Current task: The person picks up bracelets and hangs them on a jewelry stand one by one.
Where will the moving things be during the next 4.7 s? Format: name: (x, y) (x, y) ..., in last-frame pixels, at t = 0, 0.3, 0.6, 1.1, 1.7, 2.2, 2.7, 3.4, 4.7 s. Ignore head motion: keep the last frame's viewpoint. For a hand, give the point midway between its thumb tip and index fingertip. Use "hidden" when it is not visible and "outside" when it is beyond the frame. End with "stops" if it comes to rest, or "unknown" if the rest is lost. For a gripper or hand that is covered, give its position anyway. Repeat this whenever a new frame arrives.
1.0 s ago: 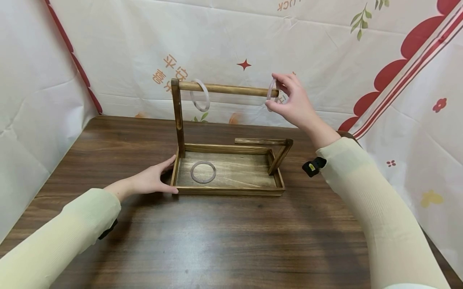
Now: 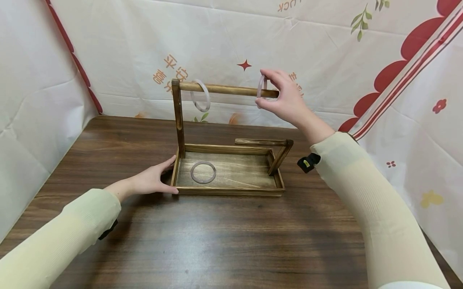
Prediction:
translucent pink bangle: (261, 91) (258, 90) (254, 90) (245, 90) (234, 91) (229, 93) (225, 96) (224, 99) (220, 98)
right hand: (265, 85) (262, 84) (258, 85) (248, 85) (237, 86) (232, 89) (227, 95) (225, 99) (224, 98)

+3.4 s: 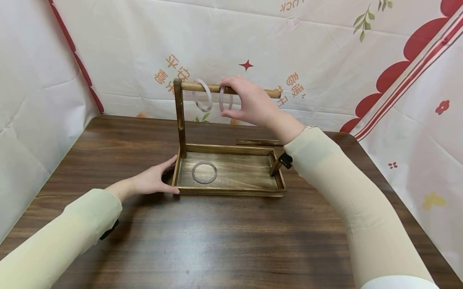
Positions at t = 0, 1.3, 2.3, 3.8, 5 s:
right hand: (227, 99) (226, 98) (218, 141) (207, 163) (204, 168)

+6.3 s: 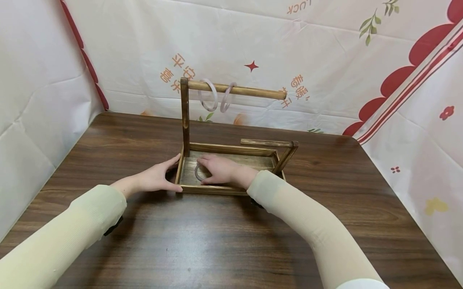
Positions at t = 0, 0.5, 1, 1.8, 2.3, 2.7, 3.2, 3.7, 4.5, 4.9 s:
translucent pale purple bangle: (205, 171) (204, 171) (204, 170) (203, 164) (205, 160) (203, 159) (204, 157) (207, 152) (217, 144) (226, 138)
right hand: (206, 170) (206, 172) (207, 171) (204, 163) (205, 158) (204, 158) (205, 154) (208, 150) (220, 142) (229, 135)

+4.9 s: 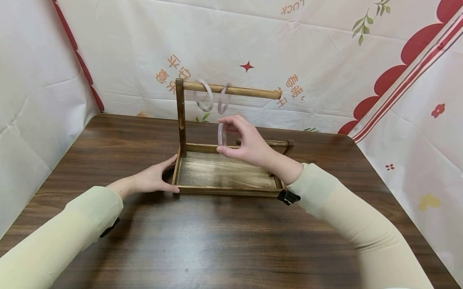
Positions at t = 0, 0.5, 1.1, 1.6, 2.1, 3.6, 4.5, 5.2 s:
translucent pale purple bangle: (222, 138) (233, 132) (245, 127) (258, 123) (272, 121) (284, 106) (277, 100) (270, 97)
right hand: (225, 135) (236, 128) (249, 122) (262, 117) (276, 114) (290, 99) (282, 94) (275, 91)

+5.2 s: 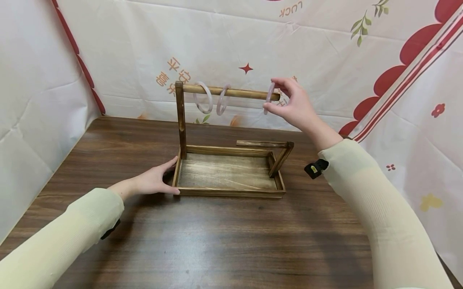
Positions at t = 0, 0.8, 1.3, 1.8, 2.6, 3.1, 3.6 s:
translucent pale purple bangle: (269, 98) (263, 96) (259, 96) (253, 96) (245, 97) (241, 99) (238, 101)
right hand: (274, 92) (268, 92) (264, 90) (257, 91) (248, 94) (244, 98) (242, 101)

